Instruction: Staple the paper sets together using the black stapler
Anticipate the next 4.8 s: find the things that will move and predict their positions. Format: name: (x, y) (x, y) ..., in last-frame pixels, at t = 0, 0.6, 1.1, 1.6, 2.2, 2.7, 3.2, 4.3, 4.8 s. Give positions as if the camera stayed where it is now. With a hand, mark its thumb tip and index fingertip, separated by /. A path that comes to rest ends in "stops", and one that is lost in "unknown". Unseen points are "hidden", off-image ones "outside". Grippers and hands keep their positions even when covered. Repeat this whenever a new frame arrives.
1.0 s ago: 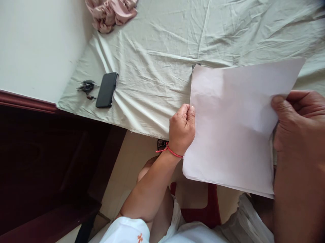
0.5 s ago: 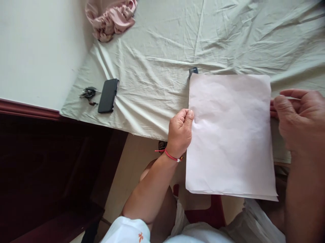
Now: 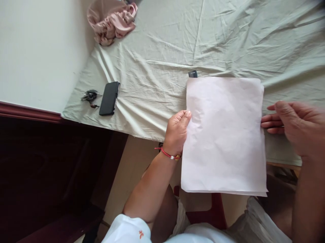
stack of white paper sheets: (224, 134) (245, 141) (249, 157) (250, 147) (239, 145) (241, 148) (240, 143) (237, 144) (237, 144)
left hand: (194, 108)/(195, 118) (203, 112)/(201, 122) (195, 107)/(194, 113) (200, 98)/(200, 99) (211, 112)/(202, 94) (208, 105)/(202, 103) (213, 114)/(206, 109) stops
right hand: (274, 103)/(265, 110) (275, 111)/(276, 103) (267, 125)/(259, 119) (276, 118)/(264, 109) (268, 121)/(256, 110) (261, 118)/(252, 110) unknown

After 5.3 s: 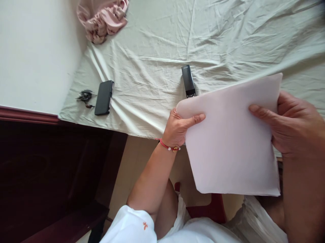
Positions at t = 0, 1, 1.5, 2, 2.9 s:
stack of white paper sheets: (232, 138) (230, 140) (234, 148) (235, 148) (229, 141)
left hand: (208, 113)/(203, 105) (203, 104)/(198, 102) (188, 103)/(188, 110) (189, 102)/(189, 108) (186, 96)/(187, 102)
right hand: (252, 106)/(249, 93) (254, 107)/(248, 101) (252, 111)/(250, 109) (255, 109)/(252, 107) (252, 104)/(253, 97)

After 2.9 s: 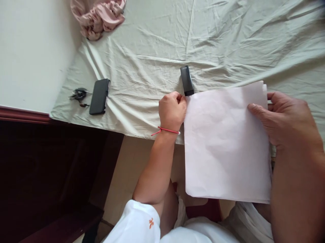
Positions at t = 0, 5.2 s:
stack of white paper sheets: (227, 142) (228, 126)
left hand: (184, 97)/(185, 103) (180, 106)/(175, 104)
right hand: (249, 107)/(250, 100) (261, 94)/(265, 89)

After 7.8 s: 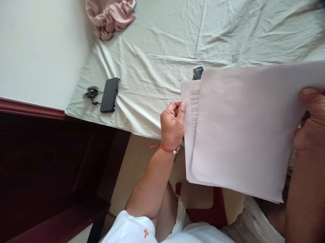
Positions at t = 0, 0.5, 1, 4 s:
stack of white paper sheets: (244, 130) (242, 131) (240, 132) (232, 134)

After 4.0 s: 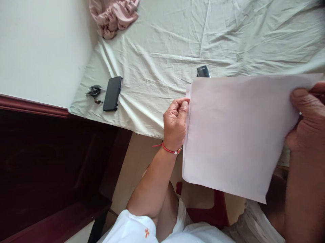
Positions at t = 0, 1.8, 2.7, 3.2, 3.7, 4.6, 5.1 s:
stack of white paper sheets: (237, 134) (235, 138) (233, 139) (229, 138) (230, 136) (239, 152) (240, 149)
left hand: (188, 100)/(190, 102) (188, 100)/(190, 107) (189, 102)/(193, 110) (190, 103)/(195, 107) (190, 102)/(192, 108) (206, 118)/(206, 110) (205, 113)/(202, 104)

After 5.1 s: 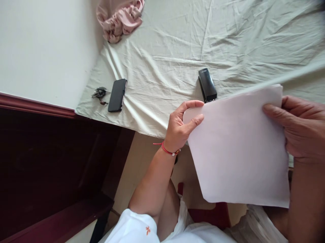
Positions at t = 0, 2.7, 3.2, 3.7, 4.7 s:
stack of white paper sheets: (240, 149) (238, 154) (240, 153) (239, 150) (233, 164)
left hand: (206, 114)/(203, 105) (210, 119)/(204, 112) (213, 122)/(209, 105) (208, 114)/(210, 115) (212, 114)/(211, 127)
right hand: (263, 109)/(261, 100) (255, 113)/(248, 105) (254, 111)/(262, 88) unknown

